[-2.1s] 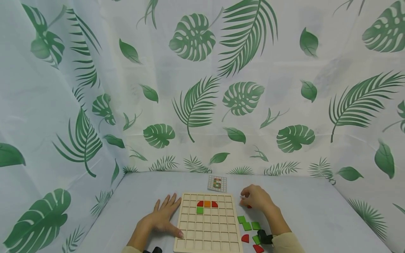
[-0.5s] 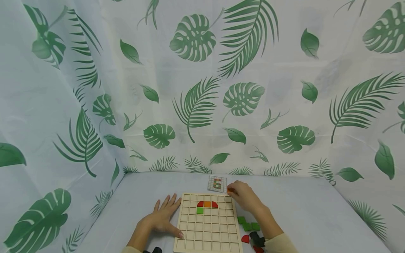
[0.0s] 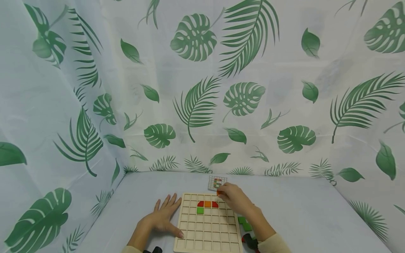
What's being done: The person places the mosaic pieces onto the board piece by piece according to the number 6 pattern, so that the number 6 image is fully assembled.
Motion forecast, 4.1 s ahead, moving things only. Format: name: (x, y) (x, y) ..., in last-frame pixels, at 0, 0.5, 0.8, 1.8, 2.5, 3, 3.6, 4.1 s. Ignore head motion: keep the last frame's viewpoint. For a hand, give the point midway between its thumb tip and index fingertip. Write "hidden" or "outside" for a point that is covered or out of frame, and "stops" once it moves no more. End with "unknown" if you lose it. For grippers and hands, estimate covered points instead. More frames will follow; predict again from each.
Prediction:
orange square tile: (220, 193) (204, 203) (200, 208) (199, 217) stops
right hand: (223, 194) (211, 206) (206, 209) (204, 218) (204, 220) (205, 219) (210, 209) (229, 200)

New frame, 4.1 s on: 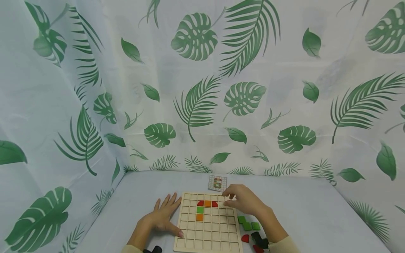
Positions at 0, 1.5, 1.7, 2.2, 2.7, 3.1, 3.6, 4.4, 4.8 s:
green square tile: (242, 219) (240, 219) (240, 219) (240, 218) (239, 216) (239, 215) (234, 208) (226, 197) (222, 200)
right hand: (229, 200) (246, 218) (246, 219) (246, 219) (245, 218) (246, 219) (245, 211) (228, 198) (225, 202)

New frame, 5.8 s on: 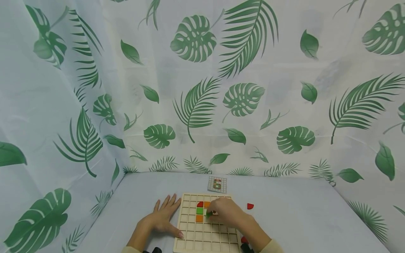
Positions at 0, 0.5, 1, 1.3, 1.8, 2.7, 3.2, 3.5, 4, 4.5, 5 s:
right hand: (214, 217) (214, 222) (213, 221) (212, 219) (220, 204) (241, 194) (248, 197) (252, 198) (255, 204) (254, 207) (252, 207)

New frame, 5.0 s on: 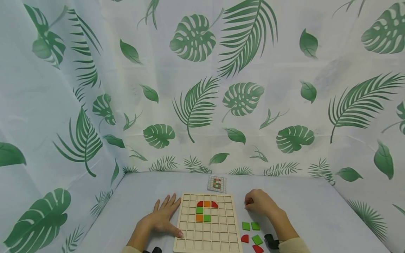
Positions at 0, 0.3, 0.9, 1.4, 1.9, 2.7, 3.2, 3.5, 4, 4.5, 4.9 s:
red quarter-circle tile: (247, 204) (246, 202) (242, 198) (233, 196) (226, 196) (215, 211) (215, 217) stops
right hand: (252, 206) (252, 205) (245, 200) (236, 196) (229, 197) (220, 213) (220, 219) (219, 220) (218, 220) (222, 214) (230, 207)

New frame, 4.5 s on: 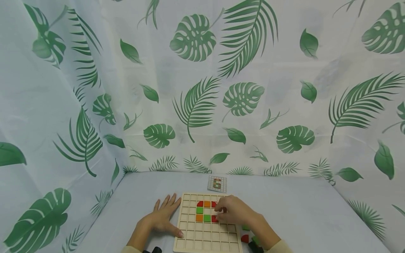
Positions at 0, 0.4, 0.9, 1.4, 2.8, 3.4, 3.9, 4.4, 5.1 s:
green square tile: (246, 228) (246, 228) (246, 228) (246, 228) (242, 220) (236, 208) (222, 203) (207, 206) (199, 217)
right hand: (222, 214) (231, 207) (242, 206) (250, 218) (247, 220) (241, 207) (227, 203) (213, 209) (207, 220)

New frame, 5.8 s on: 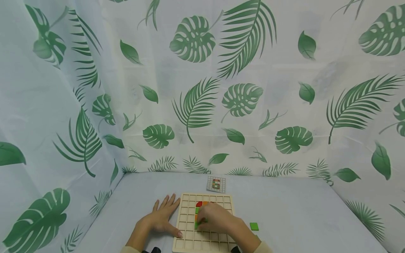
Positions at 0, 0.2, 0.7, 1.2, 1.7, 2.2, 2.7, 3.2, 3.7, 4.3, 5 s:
right hand: (204, 227) (205, 229) (204, 229) (204, 230) (203, 229) (214, 214) (231, 204) (245, 207) (256, 216) (259, 226) (255, 222)

